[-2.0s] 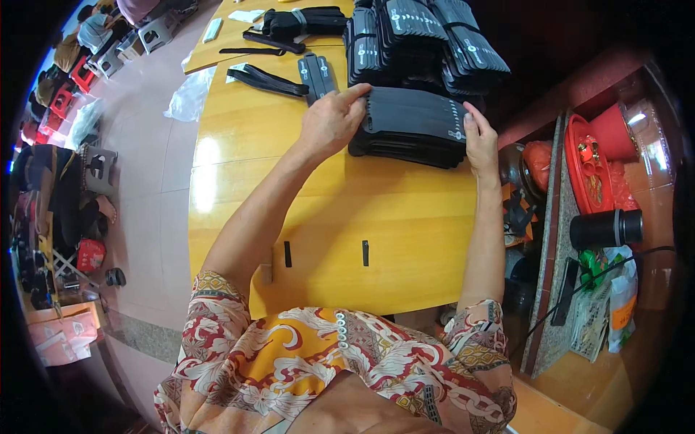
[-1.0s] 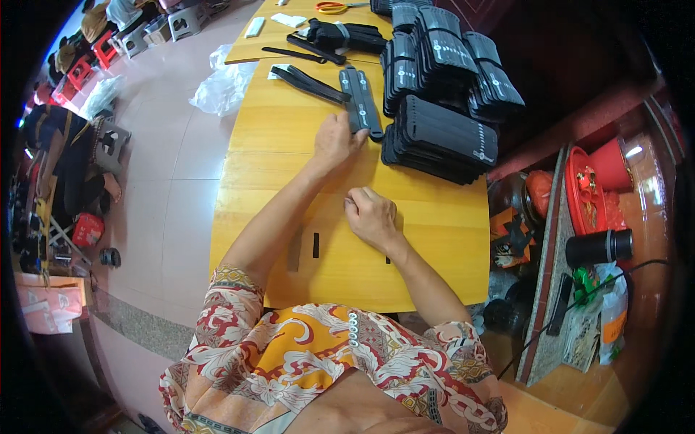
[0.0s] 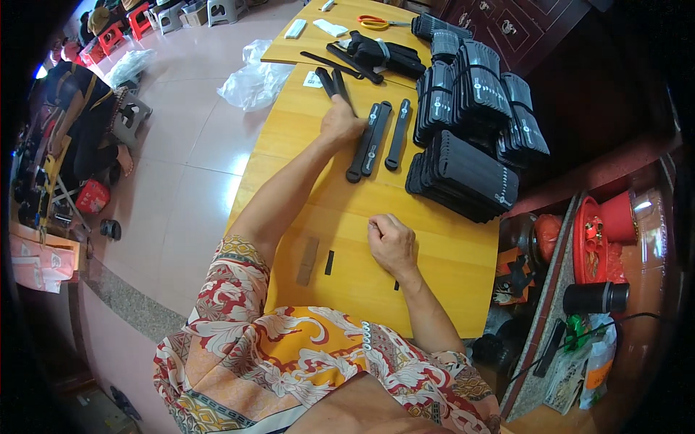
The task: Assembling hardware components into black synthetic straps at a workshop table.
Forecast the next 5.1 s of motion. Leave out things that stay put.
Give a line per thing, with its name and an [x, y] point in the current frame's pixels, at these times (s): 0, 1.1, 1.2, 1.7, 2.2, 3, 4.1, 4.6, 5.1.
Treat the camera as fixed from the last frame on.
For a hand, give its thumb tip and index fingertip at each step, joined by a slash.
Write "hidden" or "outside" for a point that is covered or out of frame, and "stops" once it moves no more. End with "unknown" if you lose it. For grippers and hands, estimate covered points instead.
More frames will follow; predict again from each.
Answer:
thin bunch of black straps: [342, 91] [313, 173] [313, 171] [358, 185] [354, 132] stops
bunch of black logo straps: [330, 90] [307, 182] [308, 181] [134, 172] [257, 178] [291, 186] [359, 237] [338, 278] [339, 234]
left hand: [368, 117]/[339, 108] [302, 196]/[315, 196] [301, 196]/[314, 194] [132, 193]/[138, 175] [246, 190]/[266, 187] [287, 211]/[295, 199] [300, 248]/[308, 227] [323, 264]/[334, 278] [323, 268]/[331, 252]
right hand: [375, 223]/[376, 223] [311, 216]/[310, 188] [315, 219]/[314, 189] [377, 241]/[372, 214] [337, 164]/[358, 151] [323, 189]/[326, 182] [362, 238]/[357, 229] [362, 280]/[354, 271] [359, 239]/[376, 221]

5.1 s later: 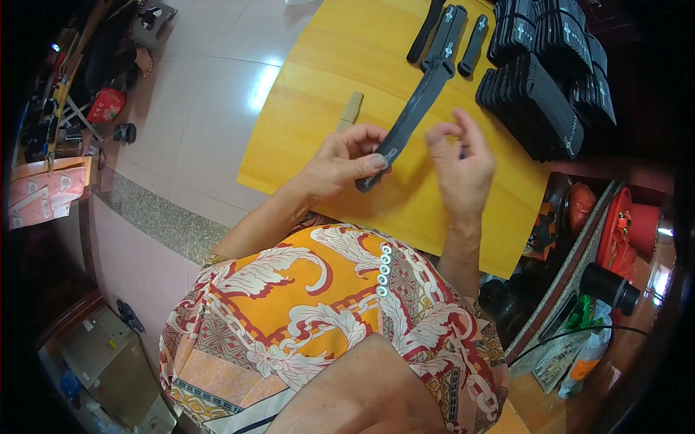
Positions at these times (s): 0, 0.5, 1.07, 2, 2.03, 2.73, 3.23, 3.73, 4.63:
bunch of black logo straps: [409, 122] [392, 177] [380, 99] [384, 107] [384, 107] [382, 104] [382, 101] [383, 100] [382, 90]
left hand: [384, 159]/[390, 143] [356, 122]/[374, 135] [354, 107]/[373, 120] [360, 106]/[369, 126] [360, 106]/[369, 126] [356, 104]/[365, 121] [357, 102]/[366, 120] stops
right hand: [429, 134]/[448, 120] [421, 186]/[404, 164] [387, 165]/[384, 135] [378, 161]/[374, 149] [378, 161]/[375, 148] [370, 163]/[374, 151] [375, 160]/[377, 149] [371, 162]/[375, 151] [382, 158]/[380, 156]

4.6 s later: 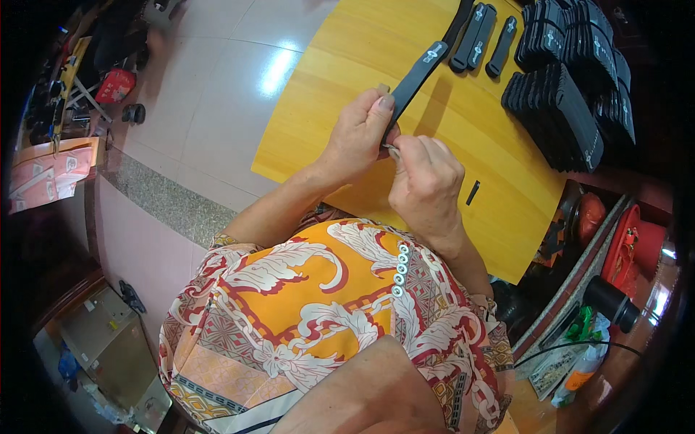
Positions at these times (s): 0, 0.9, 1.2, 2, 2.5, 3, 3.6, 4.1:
bunch of black logo straps: [410, 86] [396, 82] [406, 79] [388, 52] [407, 64] [400, 80] [376, 82] [387, 83]
small metal pick tool: [391, 149] [388, 133] [391, 136] [384, 138] hidden hidden hidden hidden
left hand: [389, 96]/[394, 117] [380, 86]/[409, 102] [387, 89]/[405, 105] [379, 76]/[391, 90] [388, 78]/[408, 91] [384, 90]/[406, 102] [382, 122]/[383, 97] [384, 139]/[381, 95]
right hand: [406, 156]/[404, 154] [395, 143]/[403, 140] [399, 141]/[403, 141] [384, 151]/[388, 150] [390, 161]/[392, 161] [403, 151]/[402, 137] [387, 134]/[385, 111] [386, 121]/[383, 107]

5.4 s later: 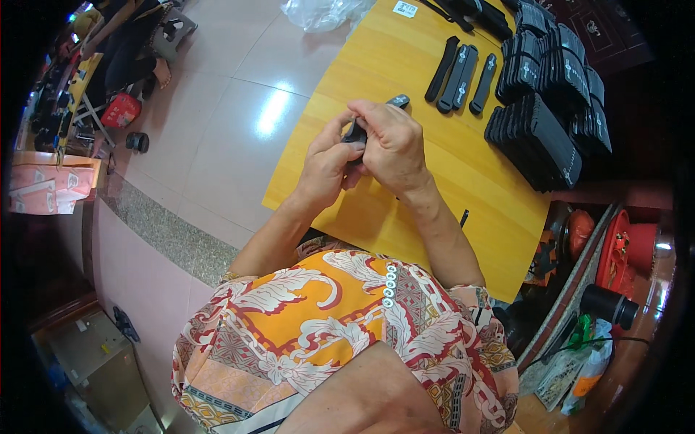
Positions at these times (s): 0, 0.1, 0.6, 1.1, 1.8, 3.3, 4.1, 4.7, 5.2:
bunch of black logo straps: [363, 128] [365, 140] [367, 103] [387, 162] [363, 103] [376, 119] [380, 116] stops
single black logo strap: hidden [372, 109] [383, 116] [396, 125] [571, 240] [470, 154] stops
small metal pick tool: hidden hidden [389, 143] hidden hidden [372, 163] [374, 166] stops
left hand: [357, 149]/[368, 125] [361, 156]/[367, 124] [359, 151]/[372, 134] [381, 172]/[396, 159] [329, 140]/[348, 136] [357, 131]/[368, 138] [362, 134]/[375, 136] [363, 138]/[368, 141] [363, 140]/[368, 142]
right hand: [366, 121]/[361, 104] [383, 104]/[380, 88] [380, 148]/[376, 118] [404, 138]/[408, 132] [561, 207]/[557, 209] [381, 167]/[379, 159] [382, 169]/[385, 164] [371, 176]/[376, 172] [374, 172]/[376, 172]

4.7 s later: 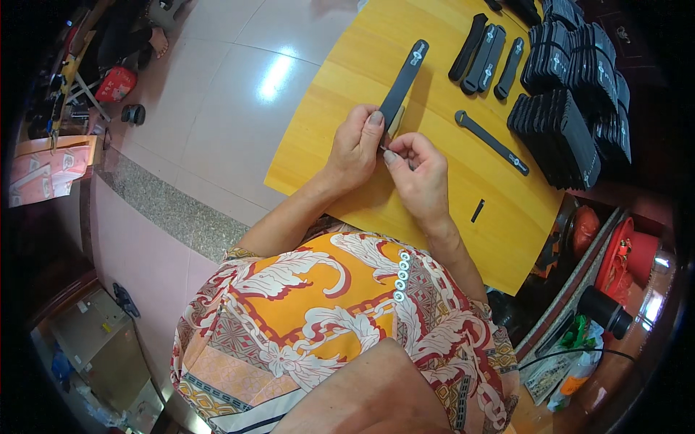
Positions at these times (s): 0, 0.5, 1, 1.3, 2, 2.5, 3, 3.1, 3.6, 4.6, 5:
bunch of black logo straps: [400, 88] [398, 89] [402, 90] [397, 93] [385, 82] [359, 81] [382, 84] [388, 92] [386, 97] [379, 103] [389, 102]
small metal pick tool: [384, 150] [385, 148] [386, 151] [388, 147] [394, 150] hidden hidden hidden [398, 136] [385, 86] [415, 57]
left hand: [379, 116]/[384, 118] [380, 117]/[384, 119] [383, 118]/[384, 116] [380, 105]/[400, 115] [390, 85]/[395, 113] [367, 85]/[384, 110] [375, 79]/[392, 112] [379, 82]/[394, 117] [383, 88]/[399, 120] [377, 114]/[370, 77] [369, 129]/[381, 98]
right hand: [386, 157]/[391, 152] [389, 153]/[391, 153] [388, 149]/[389, 148] [398, 153]/[402, 150] [397, 151]/[400, 149] [391, 158]/[395, 153] [405, 158]/[401, 135] [404, 161]/[397, 137] [402, 138]/[405, 120] [400, 89]/[409, 85] [432, 65]/[442, 49]

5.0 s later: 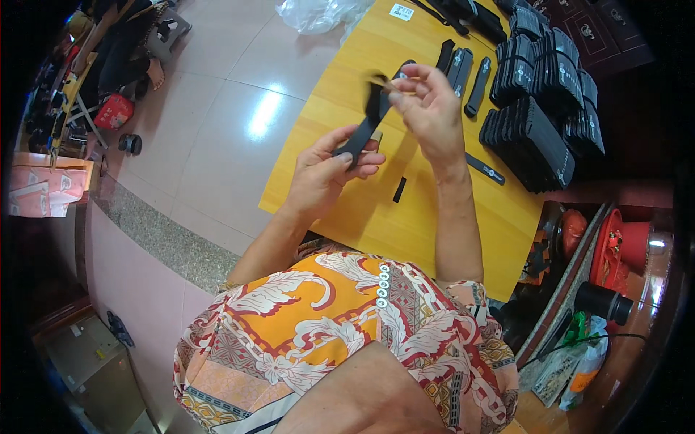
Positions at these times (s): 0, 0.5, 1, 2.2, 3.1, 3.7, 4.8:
bunch of black logo straps: [366, 128] [397, 107] [389, 196] [383, 118] [389, 120] [399, 121] [391, 128]
single black logo strap: [375, 95] [371, 139] [578, 222] [459, 172] stops
small metal pick tool: [386, 86] hidden hidden hidden [379, 156] [379, 161] [374, 153]
left hand: [349, 153]/[359, 125] [357, 161]/[371, 139] [315, 201]/[347, 181] [353, 130]/[378, 126] [364, 145]/[380, 129] [373, 153]/[383, 131] [358, 138]/[379, 144]
right hand: [401, 92]/[409, 77] [382, 147]/[380, 127] [603, 228]/[597, 231] [424, 166]/[427, 154] [388, 163]/[386, 152] [390, 170]/[385, 163] [383, 155]/[382, 147]

